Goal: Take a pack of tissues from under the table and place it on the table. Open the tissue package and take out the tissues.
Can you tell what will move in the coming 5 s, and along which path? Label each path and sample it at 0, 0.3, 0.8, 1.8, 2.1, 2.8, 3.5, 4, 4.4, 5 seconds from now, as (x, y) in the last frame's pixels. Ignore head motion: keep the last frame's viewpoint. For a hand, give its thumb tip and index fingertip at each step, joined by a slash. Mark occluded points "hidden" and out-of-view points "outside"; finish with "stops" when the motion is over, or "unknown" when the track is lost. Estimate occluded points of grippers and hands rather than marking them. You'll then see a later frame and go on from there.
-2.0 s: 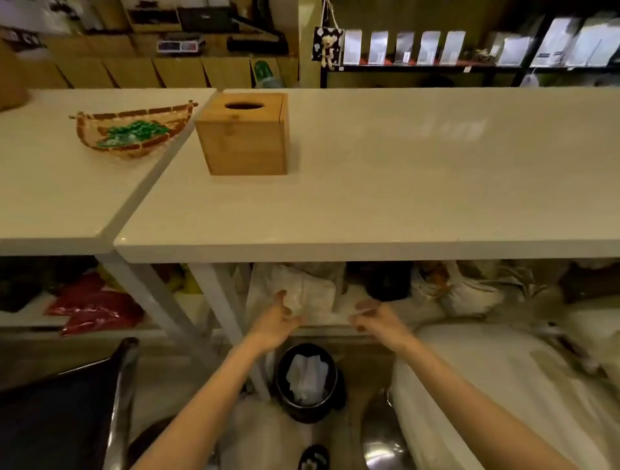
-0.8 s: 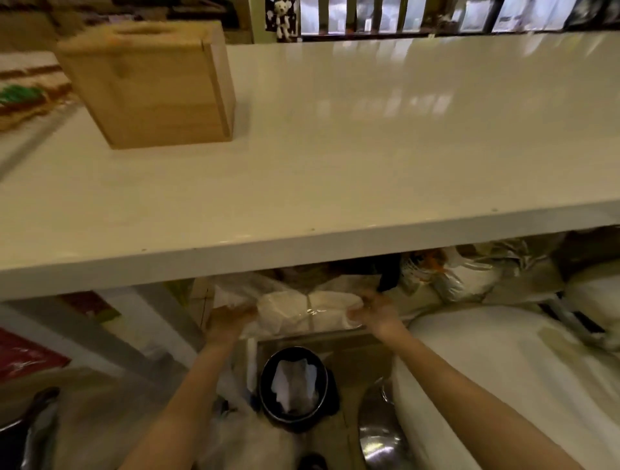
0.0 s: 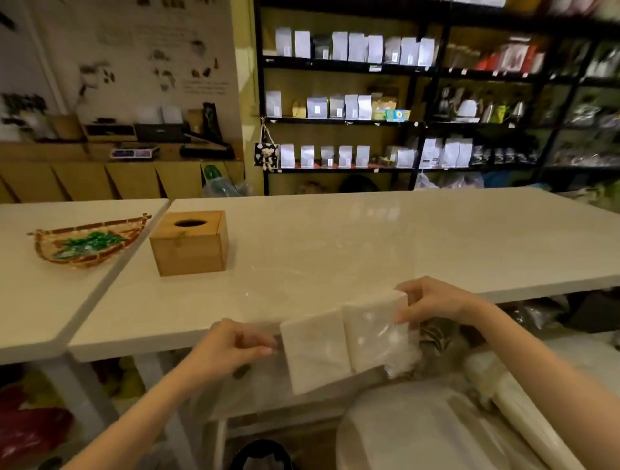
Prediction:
clear plastic wrapper: (315, 344) (308, 260) (290, 254) (299, 265) (296, 261) (287, 260) (274, 256) (269, 272) (295, 283) (288, 267)
stack of white tissues: (316, 350) (300, 279) (289, 269) (294, 280) (294, 280) (295, 278) (291, 274) (294, 274) (297, 271) (287, 246)
stack of white tissues: (376, 331) (356, 272) (334, 260) (340, 268) (338, 266) (329, 266) (325, 261) (325, 254) (325, 254) (318, 241)
left hand: (278, 353)/(283, 346) (257, 267)/(261, 264) (248, 261)/(250, 256) (310, 217)/(323, 241) (311, 217)/(321, 242) (275, 211)/(283, 229) (264, 208)/(280, 244) (289, 243)/(289, 251) (295, 265)/(290, 253) (286, 247)/(283, 250)
right hand: (389, 319)/(386, 298) (368, 257)/(364, 251) (341, 248)/(346, 241) (346, 242)/(343, 241) (350, 227)/(347, 227) (268, 239)/(277, 227) (276, 224)/(277, 224) (302, 294)/(297, 286) (323, 310)/(311, 294) (318, 252)/(317, 239)

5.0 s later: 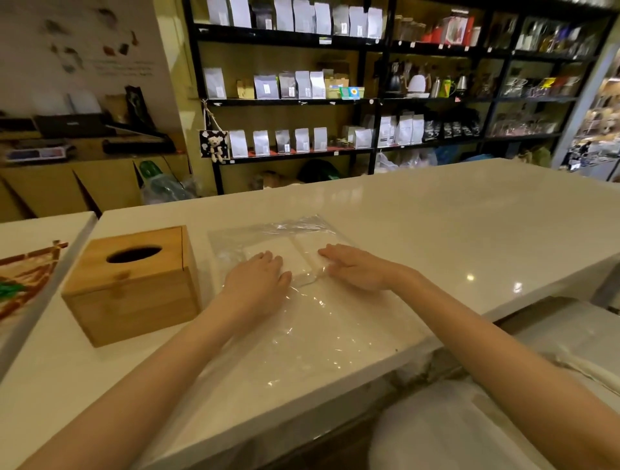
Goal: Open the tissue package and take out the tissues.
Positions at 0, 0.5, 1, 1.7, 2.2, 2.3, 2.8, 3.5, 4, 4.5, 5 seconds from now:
clear plastic wrapper: (300, 300) (288, 284) (249, 236) (249, 236) (249, 236) (249, 236) (249, 236) (308, 282) (326, 281) (307, 272) (301, 274)
stack of white tissues: (276, 260) (271, 251) (271, 257) (271, 257) (271, 257) (271, 257) (271, 257) (271, 257) (271, 257) (285, 267) (296, 277)
stack of white tissues: (322, 250) (308, 240) (318, 242) stops
wooden tissue box with hinged lid: (134, 284) (134, 284) (139, 281) (133, 275) (133, 263) stops
left hand: (285, 268)/(277, 270) (279, 246)/(272, 221) (148, 287)/(126, 229) (99, 224)/(108, 226) (80, 228)/(75, 206) (85, 231)/(75, 204) (42, 215)/(39, 200) (305, 330)/(310, 281) (318, 278)/(331, 279) (272, 229)/(273, 220) (262, 235)/(260, 246)
right hand: (328, 267)/(320, 248) (304, 248)/(303, 219) (161, 283)/(150, 217) (132, 225)/(150, 238) (161, 202)/(148, 217) (164, 202)/(149, 214) (203, 190)/(198, 189) (322, 276)/(323, 241) (352, 246)/(340, 257) (288, 273)/(288, 247) (299, 299)/(292, 269)

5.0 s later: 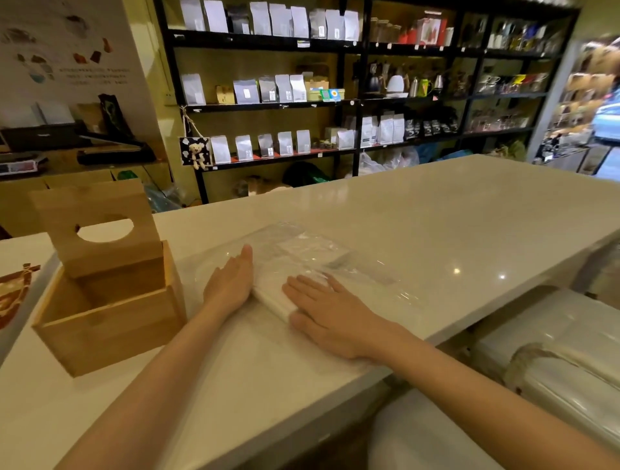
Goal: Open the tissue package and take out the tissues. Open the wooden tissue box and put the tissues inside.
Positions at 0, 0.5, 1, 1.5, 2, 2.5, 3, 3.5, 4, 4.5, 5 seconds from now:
clear plastic wrapper: (291, 281) (297, 287) (297, 300) (295, 293) stops
stack of white tissues: (286, 286) (347, 332) (402, 284) (279, 234) (119, 251) (100, 263) (113, 281) (120, 292) (126, 299) (127, 303) (119, 307)
left hand: (249, 246)/(248, 257) (248, 273)/(248, 258) (266, 276)/(261, 269) (235, 225)/(274, 271) (65, 201)/(106, 223) (58, 238)/(68, 241) (59, 236)/(64, 238) (75, 264)/(76, 272) (93, 282)/(84, 295) (92, 294)/(90, 287) (72, 315)/(91, 299)
right hand: (289, 311)/(282, 279) (377, 406)/(355, 341) (441, 283)/(430, 265) (289, 213)/(293, 221) (155, 259)/(112, 217) (145, 241)/(122, 242) (128, 232)/(128, 245) (136, 247)/(129, 244) (146, 261)/(142, 267) (125, 259)/(120, 264) (149, 285)/(148, 281)

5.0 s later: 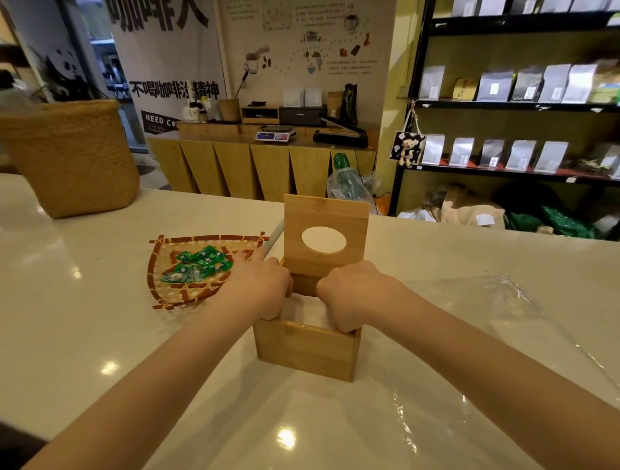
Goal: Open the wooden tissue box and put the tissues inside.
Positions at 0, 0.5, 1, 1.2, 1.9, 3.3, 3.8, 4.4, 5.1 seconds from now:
clear plastic wrapper: (480, 359) (480, 359) (480, 359) (480, 359) (521, 452) (467, 402) (483, 415) (455, 358) (455, 358)
stack of white tissues: (532, 351) (532, 351) (532, 351) (532, 351) (540, 358) outside outside (490, 307) (306, 263)
left hand: (275, 300)/(290, 288) (293, 297)/(290, 287) outside/(593, 403) outside outside (494, 330)/(482, 303) (546, 322)/(529, 312) (442, 267)/(483, 374) (301, 255)/(303, 255)
right hand: (336, 308)/(339, 310) (328, 317)/(322, 293) (553, 374)/(560, 303) outside outside outside unknown

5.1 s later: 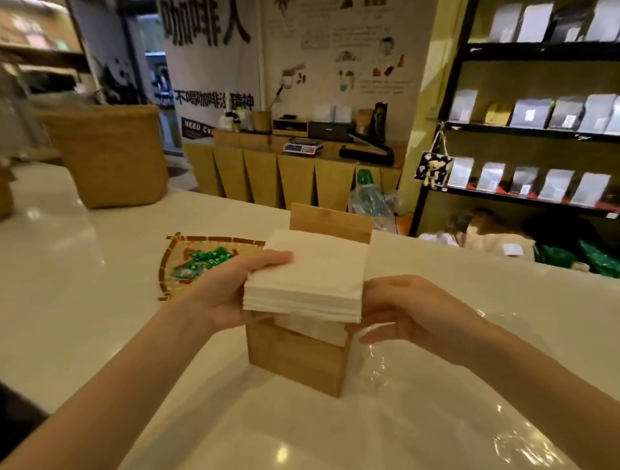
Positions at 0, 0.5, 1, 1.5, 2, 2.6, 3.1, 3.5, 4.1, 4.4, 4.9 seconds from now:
stack of white tissues: (310, 273) (310, 284) (311, 290) (307, 303) (307, 310) (294, 305) (301, 307) (306, 313) (304, 313) stops
left hand: (296, 262)/(301, 263) (296, 257)/(297, 257) (298, 256)/(296, 264) (295, 275)/(291, 285) (298, 288)/(288, 284) (293, 309)/(297, 276) (289, 323)/(295, 288) (277, 326)/(293, 292) (282, 329)/(298, 293) (277, 323)/(291, 291) (286, 316)/(303, 287)
right hand: (355, 296)/(336, 297) (336, 268)/(331, 275) (349, 268)/(345, 282) (344, 279)/(334, 282) (343, 283)/(339, 284) (294, 314)/(313, 294) (309, 320)/(322, 293) (334, 334)/(335, 308) (326, 335)/(309, 301) (314, 333)/(303, 300) (322, 318)/(316, 289)

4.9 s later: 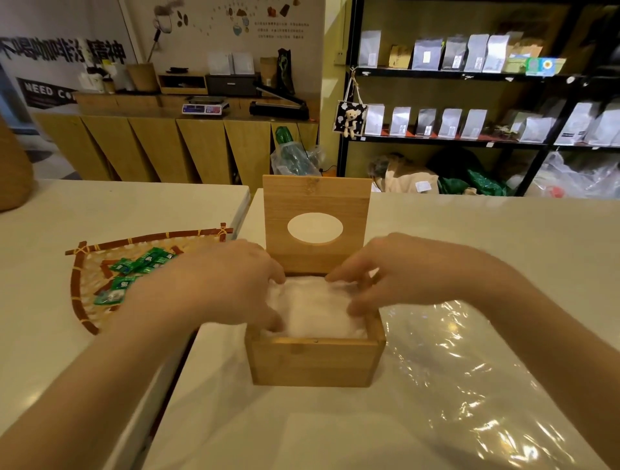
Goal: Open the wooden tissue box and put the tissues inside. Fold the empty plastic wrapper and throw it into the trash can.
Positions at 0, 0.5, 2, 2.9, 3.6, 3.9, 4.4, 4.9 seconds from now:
clear plastic wrapper: (475, 363) (475, 363) (475, 363) (511, 370) (530, 368) (557, 377) (592, 443) outside
wooden tissue box with hinged lid: (315, 305) (316, 289) (315, 318) (298, 315) stops
left hand: (291, 319)/(293, 276) (296, 225)/(307, 120) (308, 347)/(305, 291) (472, 356)/(432, 313) (451, 336)/(431, 289) (478, 333)/(475, 296) (513, 340)/(488, 283) (568, 322)/(570, 310)
right hand: (339, 310)/(315, 276) (341, 225)/(338, 130) (350, 352)/(327, 303) (584, 334)/(577, 313) outside outside outside outside

